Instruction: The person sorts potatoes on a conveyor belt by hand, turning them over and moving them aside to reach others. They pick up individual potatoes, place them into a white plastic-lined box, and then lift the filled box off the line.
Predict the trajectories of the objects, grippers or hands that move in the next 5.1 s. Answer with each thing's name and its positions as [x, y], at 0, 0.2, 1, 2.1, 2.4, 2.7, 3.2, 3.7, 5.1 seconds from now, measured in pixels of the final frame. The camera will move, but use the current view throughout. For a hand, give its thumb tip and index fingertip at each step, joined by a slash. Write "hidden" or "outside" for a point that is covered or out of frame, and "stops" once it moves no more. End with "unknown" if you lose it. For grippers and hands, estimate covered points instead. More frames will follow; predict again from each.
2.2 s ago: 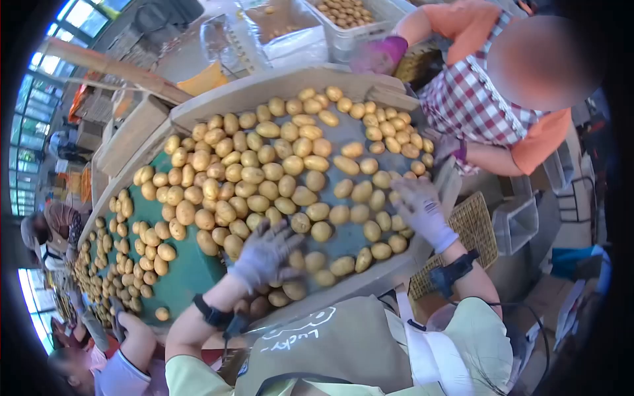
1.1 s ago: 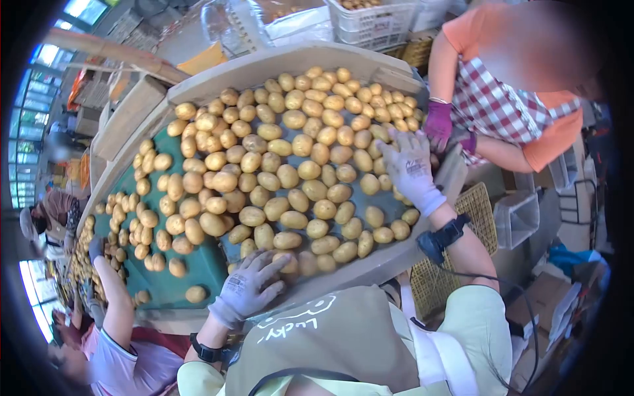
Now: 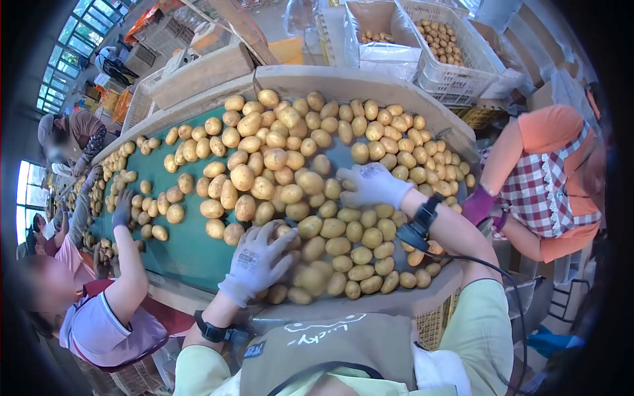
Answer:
small yellow potato: [349, 184] [383, 68] hidden hidden hidden hidden hidden hidden hidden
left hand: [290, 260]/[296, 232] [288, 257]/[294, 227] [269, 276]/[270, 245] [263, 279]/[264, 248] [297, 252]/[303, 227] [279, 255]/[283, 232] [264, 272]/[266, 256] [259, 273]/[261, 258] [256, 271]/[258, 260]
right hand: [348, 196]/[343, 179] [385, 86]/[399, 56] [370, 218]/[372, 191] [359, 251]/[351, 235] [346, 253]/[333, 238] [353, 208]/[355, 181] [341, 268]/[337, 251] [318, 213]/[325, 192] [326, 258]/[322, 233]

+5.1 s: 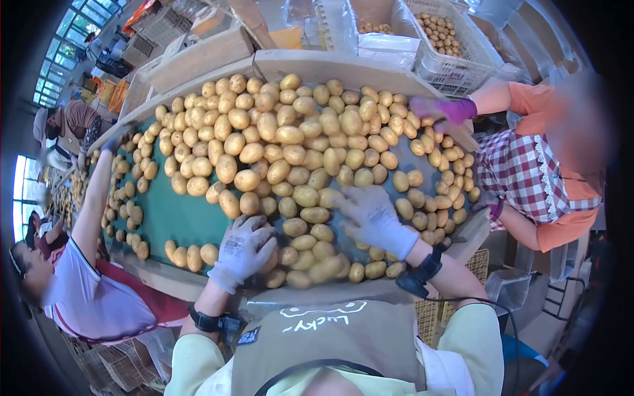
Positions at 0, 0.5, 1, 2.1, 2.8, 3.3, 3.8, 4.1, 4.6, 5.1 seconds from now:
brownish potato: hidden hidden hidden hidden hidden hidden hidden hidden [248, 86] [259, 68]
left hand: [273, 240]/[274, 229] [253, 249]/[254, 242] [235, 258]/[237, 249] [222, 261]/[225, 251] [243, 176]/[242, 147] [228, 211]/[225, 196] [227, 211]/[224, 199] [220, 223]/[221, 209] [224, 211]/[223, 203] [226, 210]/[226, 201]
right hand: [343, 228]/[338, 202] [322, 269]/[308, 251] [276, 259]/[274, 248] [309, 80]/[323, 54] [259, 139]/[273, 129] [268, 137]/[266, 113] [268, 132]/[275, 119] [260, 121]/[259, 99] [249, 91]/[252, 84] [262, 77]/[271, 72]

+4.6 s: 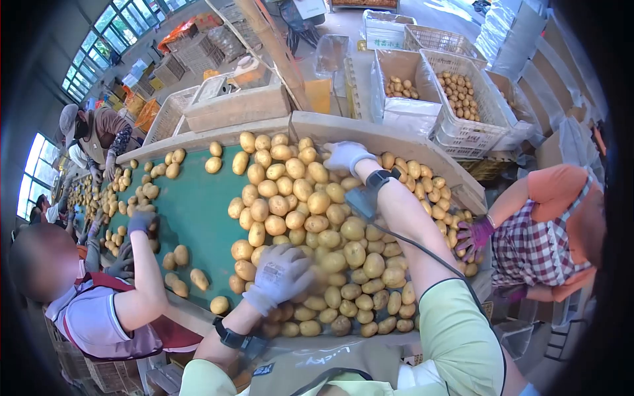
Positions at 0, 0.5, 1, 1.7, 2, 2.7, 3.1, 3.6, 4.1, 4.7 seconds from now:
white plastic-lined box of potatoes: hidden hidden hidden [469, 312] [469, 312] [466, 273] [448, 305] [411, 374] [405, 393] [399, 393]
brownish potato: [325, 153] [348, 145] hidden hidden hidden hidden hidden hidden hidden hidden
left hand: [311, 274]/[308, 265] [309, 271]/[308, 263] [322, 267]/[320, 254] [320, 262]/[322, 247] [410, 378]/[425, 365] [430, 293]/[428, 290] [410, 337]/[410, 336] outside [367, 393]/[369, 386] [266, 348]/[268, 331]
right hand: [328, 160]/[327, 151] [352, 157]/[356, 151] [365, 205]/[367, 190] [449, 344]/[462, 335] [442, 350]/[454, 338] [451, 289]/[448, 287] [429, 334]/[429, 332] outside outside outside

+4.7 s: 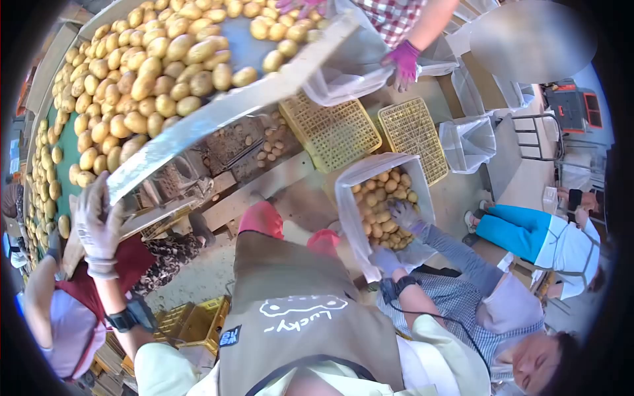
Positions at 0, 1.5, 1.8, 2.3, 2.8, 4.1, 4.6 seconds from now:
white plastic-lined box of potatoes: [386, 213] [175, 23] stops
left hand: [117, 202]/[102, 172] [85, 174]/[85, 163] [128, 113]/[126, 110] [116, 55]/[119, 22] [82, 97]/[70, 67] unknown
right hand: [370, 253]/[371, 251] [116, 72]/[106, 70] [141, 88]/[143, 78] [129, 55]/[136, 47] unknown

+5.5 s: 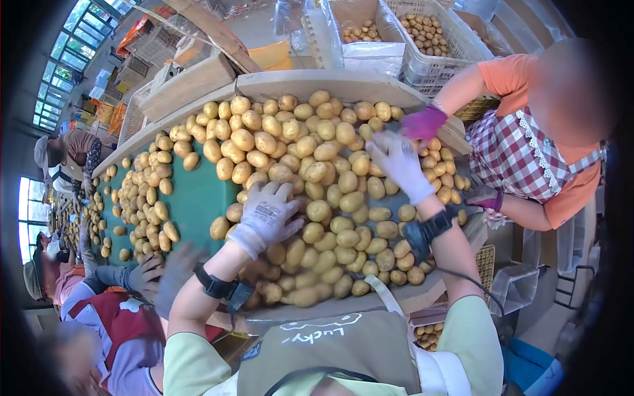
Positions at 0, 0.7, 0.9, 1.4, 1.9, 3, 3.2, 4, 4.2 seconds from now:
oval golden potato: hidden [360, 140] [366, 27] hidden hidden hidden hidden hidden hidden
left hand: [300, 225]/[297, 206] [279, 221]/[274, 191] [277, 219]/[274, 187] [271, 227]/[279, 193] [302, 220]/[302, 184] [254, 227]/[259, 195] [264, 221]/[265, 190] [223, 248]/[221, 242] [223, 250]/[221, 246]
right hand: [366, 148]/[371, 144] [352, 139]/[355, 124] [358, 78]/[360, 64] [389, 192]/[395, 184] [370, 207]/[368, 178] [350, 186]/[347, 166] [318, 222]/[317, 187] [315, 230]/[298, 214] [337, 218]/[335, 200]

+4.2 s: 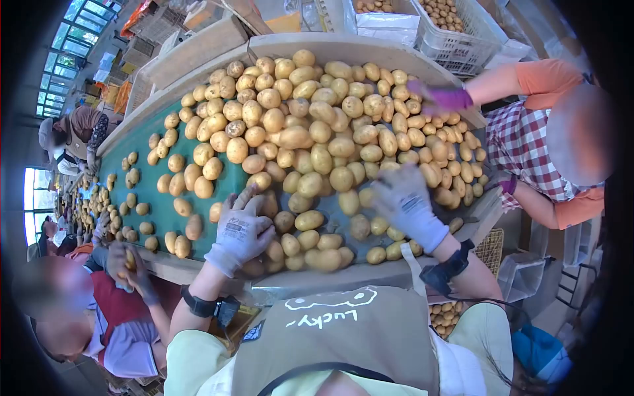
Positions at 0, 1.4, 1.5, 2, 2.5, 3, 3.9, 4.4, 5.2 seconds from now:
round golden potato: hidden hidden hidden hidden [379, 143] outside hidden hidden hidden
pale yellow potato: hidden hidden hidden hidden hidden hidden hidden [352, 136] [348, 1]
left hand: [270, 230]/[267, 226] [334, 1]/outside [335, 74]/[339, 49] [292, 229]/[294, 210] [290, 235]/[291, 219] [288, 224]/[289, 209] [286, 224]/[287, 208] [281, 223]/[283, 207] [277, 226]/[279, 211]
right hand: [379, 199]/[378, 183] [362, 161]/[364, 126] [371, 166]/[374, 135] [355, 182]/[355, 161] [368, 149]/[374, 139] [353, 74]/[357, 53] [355, 107]/[348, 90] [349, 143]/[349, 126] [331, 68]/[331, 49]

